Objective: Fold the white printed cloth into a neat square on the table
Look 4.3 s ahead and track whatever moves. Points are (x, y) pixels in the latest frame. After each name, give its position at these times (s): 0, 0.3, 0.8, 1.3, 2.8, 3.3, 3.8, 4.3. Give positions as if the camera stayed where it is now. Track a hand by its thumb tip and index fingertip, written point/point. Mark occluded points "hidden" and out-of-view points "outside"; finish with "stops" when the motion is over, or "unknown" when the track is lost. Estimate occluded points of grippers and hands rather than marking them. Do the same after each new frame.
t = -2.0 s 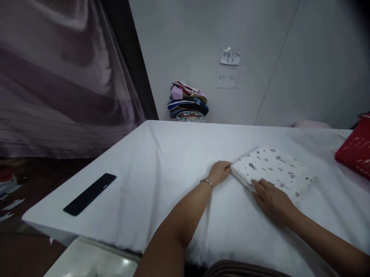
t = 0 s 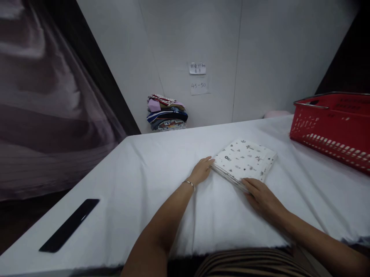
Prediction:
left hand: (209, 168)/(215, 160) (213, 166)/(218, 163) (216, 169)/(224, 165) (227, 176)/(236, 173) (260, 187)/(257, 185) (263, 176)/(257, 172) (261, 174)/(258, 173) (262, 176)/(260, 176)
right hand: (248, 193)/(241, 181) (246, 190)/(241, 184) (247, 190)/(240, 184) (253, 196)/(243, 186) (269, 158)/(267, 158) (266, 159)/(272, 166) (265, 160)/(272, 164) (263, 163)/(271, 167)

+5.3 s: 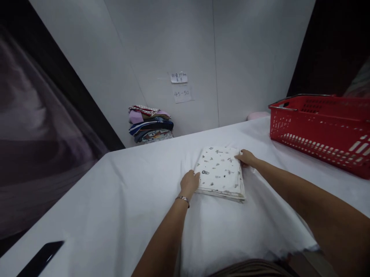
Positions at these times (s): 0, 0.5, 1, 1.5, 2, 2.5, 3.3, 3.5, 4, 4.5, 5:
left hand: (198, 172)/(195, 174) (223, 189)/(222, 185) (238, 194)/(237, 192) (237, 191)/(236, 197) (242, 198)/(241, 198) (241, 195)/(240, 197) (241, 196)/(240, 196) (242, 197)/(241, 197) (242, 201)/(243, 199) (212, 195)/(217, 186) (192, 191)/(194, 182)
right hand: (232, 156)/(238, 152) (242, 184)/(248, 189) (244, 198)/(246, 200) (245, 199)/(247, 202) (244, 197)/(246, 202) (246, 199)/(248, 205) (250, 201)/(250, 204) (246, 201)/(248, 205) (245, 194)/(249, 203) (243, 197)/(251, 207) (245, 205)/(238, 197)

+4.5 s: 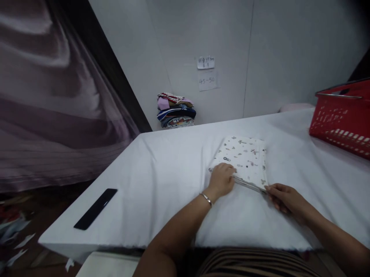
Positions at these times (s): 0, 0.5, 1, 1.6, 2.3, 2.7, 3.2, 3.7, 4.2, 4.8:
left hand: (232, 178)/(238, 172) (212, 172)/(214, 165) (209, 170)/(213, 165) (207, 172)/(218, 165) (234, 173)/(235, 167) (264, 175)/(257, 176) (263, 170)/(256, 169) (266, 166)/(257, 164) (260, 163)/(256, 166) (259, 162)/(257, 166)
right hand: (264, 185)/(271, 196) (265, 193)/(258, 185) (265, 190)/(258, 186) (264, 189)/(257, 186) (269, 162)/(267, 162) (259, 151)/(266, 156) (259, 151)/(265, 154) (262, 148)/(266, 156) (262, 152)/(266, 157) (263, 156)/(264, 157)

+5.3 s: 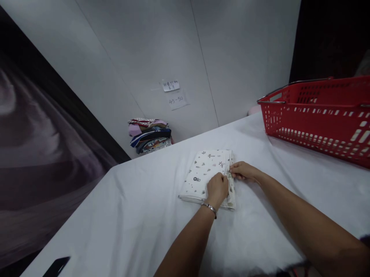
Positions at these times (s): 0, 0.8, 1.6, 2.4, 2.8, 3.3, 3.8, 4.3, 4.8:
left hand: (225, 177)/(225, 182) (229, 178)/(228, 181) (231, 178)/(228, 180) (230, 181)/(229, 179) (231, 182)/(230, 179) (233, 182)/(231, 180) (234, 185)/(229, 180) (234, 185)/(230, 180) (238, 186)/(232, 182)
right hand: (229, 172)/(231, 173) (229, 170)/(233, 173) (229, 171)/(233, 174) (228, 159)/(232, 165) (227, 152)/(230, 157) (228, 153)/(230, 155) (231, 161)/(234, 164) (229, 164)/(234, 167) (233, 158)/(232, 160)

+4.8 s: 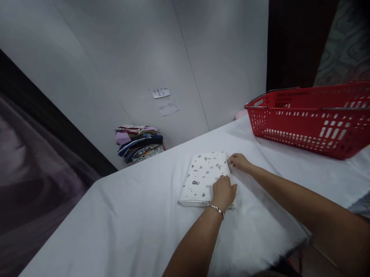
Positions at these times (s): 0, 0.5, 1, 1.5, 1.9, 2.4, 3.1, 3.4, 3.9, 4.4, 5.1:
white printed folded cloth: (207, 178) (207, 179) (208, 181) (212, 183) (217, 182) (217, 183) (218, 183) (217, 181) (216, 182) stops
left hand: (235, 185)/(229, 182) (240, 192)/(232, 186) (249, 211)/(237, 193) (190, 194)/(188, 190) (203, 193)/(196, 185) (205, 176)/(198, 170) (198, 168)/(193, 164) (196, 178)/(190, 177) (198, 181)/(190, 178) (215, 198)/(213, 189) (215, 217)/(216, 201)
right hand: (228, 159)/(227, 161) (218, 169)/(216, 165) (217, 167)/(218, 161) (225, 177)/(225, 166) (225, 174)/(222, 164) (213, 175)/(213, 164) (214, 166)/(214, 158) (233, 175)/(234, 164) (235, 175)/(233, 164) (239, 195)/(231, 181) (237, 211)/(223, 199)

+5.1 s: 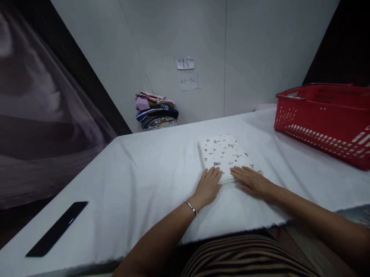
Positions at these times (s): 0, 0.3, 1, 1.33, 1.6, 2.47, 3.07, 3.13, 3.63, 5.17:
white printed folded cloth: (225, 157) (223, 157) (236, 163) (238, 165) (240, 165) (239, 167) (237, 166) (236, 166) (227, 162) (231, 163)
left hand: (221, 184)/(224, 173) (217, 176)/(217, 168) (228, 176)/(218, 168) (205, 152)/(204, 149) (206, 154)/(206, 152) (224, 155)/(218, 147) (210, 149)/(208, 151) (208, 151)/(205, 153) (209, 161)/(205, 152) (215, 153)/(208, 147)
right hand: (241, 185)/(230, 173) (242, 176)/(234, 165) unknown

